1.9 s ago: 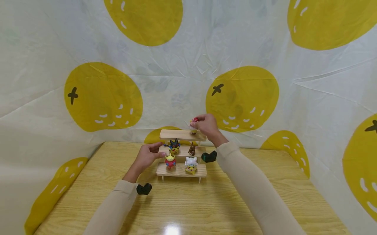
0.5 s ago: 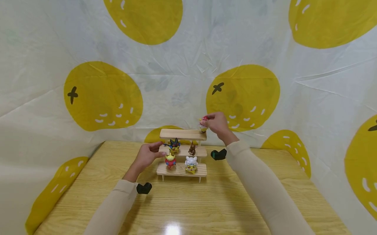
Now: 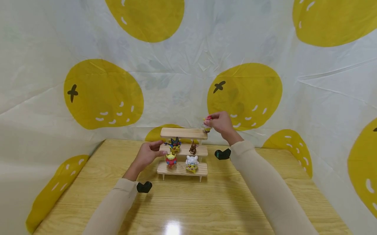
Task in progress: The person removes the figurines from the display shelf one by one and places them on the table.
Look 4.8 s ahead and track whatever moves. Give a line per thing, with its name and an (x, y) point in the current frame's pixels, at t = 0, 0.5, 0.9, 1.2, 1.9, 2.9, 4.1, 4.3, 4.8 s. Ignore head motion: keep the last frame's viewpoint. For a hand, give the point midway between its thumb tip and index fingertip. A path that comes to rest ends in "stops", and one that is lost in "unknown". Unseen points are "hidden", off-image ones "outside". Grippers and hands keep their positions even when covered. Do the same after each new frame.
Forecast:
pink bear figurine: (207, 124) (211, 124) (214, 126) (215, 127) (219, 130) (223, 132) (225, 136) stops
right hand: (209, 120) (213, 120) (216, 122) (217, 123) (221, 126) (225, 130) (228, 133) stops

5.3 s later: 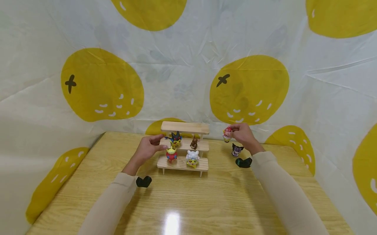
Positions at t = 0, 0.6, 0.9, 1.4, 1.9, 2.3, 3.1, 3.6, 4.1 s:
pink bear figurine: (227, 134) (228, 136) (228, 137) (228, 138) (227, 138) (226, 139) (224, 140) (224, 141) (222, 143)
right hand: (230, 132) (230, 134) (230, 135) (230, 136) (229, 137) (229, 137) (227, 138) (225, 140) (224, 141)

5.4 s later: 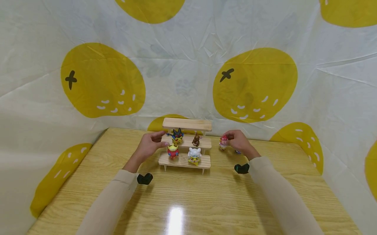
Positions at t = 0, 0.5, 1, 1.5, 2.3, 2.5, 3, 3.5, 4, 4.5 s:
right hand: (225, 141) (225, 142) (226, 141) (226, 142) (228, 138) (227, 138) (219, 140) (208, 139) (199, 137) (198, 138)

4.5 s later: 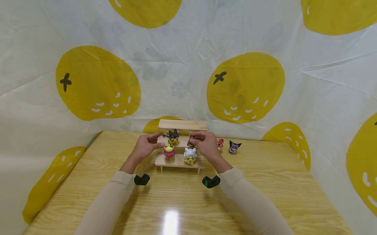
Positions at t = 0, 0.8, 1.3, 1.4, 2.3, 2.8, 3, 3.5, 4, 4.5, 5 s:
small brown Eevee figurine: (191, 142) (198, 142) (203, 143) (203, 143) (213, 145) (217, 146) (218, 147) (221, 147) (225, 148) (227, 149) (229, 150)
right hand: (194, 139) (201, 139) (206, 140) (207, 140) (216, 142) (220, 143) (222, 143) (226, 145) (229, 146) (232, 147) (234, 148)

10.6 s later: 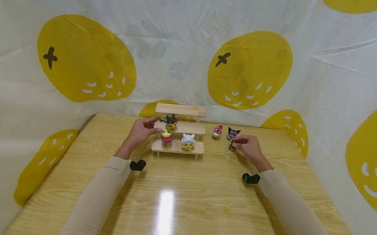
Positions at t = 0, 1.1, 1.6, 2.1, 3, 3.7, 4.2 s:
right hand: (237, 142) (241, 136) (229, 135) (214, 134) (194, 127) (179, 120) (174, 120)

